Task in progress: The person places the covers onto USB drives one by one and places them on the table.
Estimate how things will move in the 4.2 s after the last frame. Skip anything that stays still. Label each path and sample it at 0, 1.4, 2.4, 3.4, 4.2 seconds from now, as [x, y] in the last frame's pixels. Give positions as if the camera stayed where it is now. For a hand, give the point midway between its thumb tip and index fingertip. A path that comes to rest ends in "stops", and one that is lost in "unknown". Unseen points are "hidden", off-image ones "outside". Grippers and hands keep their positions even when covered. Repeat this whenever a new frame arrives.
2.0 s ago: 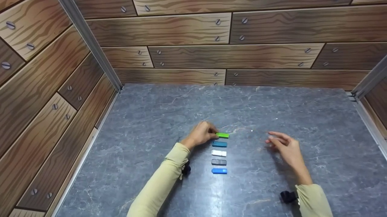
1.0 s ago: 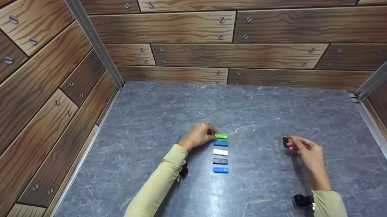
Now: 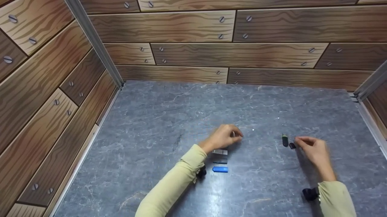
left hand: [246, 140] [250, 147] [260, 145] [281, 144] [288, 144]
right hand: [298, 140] [288, 145] [300, 141] [301, 148] [298, 147]

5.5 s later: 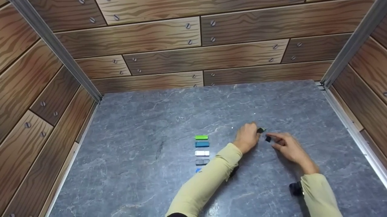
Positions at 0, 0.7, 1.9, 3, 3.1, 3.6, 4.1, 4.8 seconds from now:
black USB drive with green trim: [259, 130] [258, 133] [255, 131] [243, 134] [242, 135] [235, 139] [234, 142] [231, 140]
small black USB cap: [268, 139] [267, 141] [269, 139] [256, 137] [254, 138] [247, 140] [243, 141] [238, 141]
left hand: [260, 135] [258, 135] [258, 134] [244, 135] [243, 136] [237, 140] [235, 142] [231, 142]
right hand: [272, 141] [271, 143] [272, 142] [260, 139] [258, 140] [250, 142] [246, 144] [241, 143]

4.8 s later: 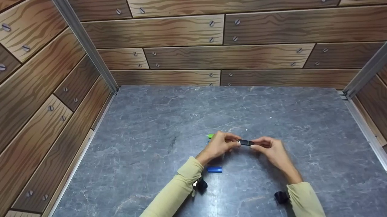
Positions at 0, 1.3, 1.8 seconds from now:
black USB drive with green trim: [244, 142] [218, 128] [214, 129]
small black USB cap: [252, 143] [224, 129] [220, 129]
left hand: [245, 144] [219, 130] [215, 131]
right hand: [255, 146] [229, 130] [224, 132]

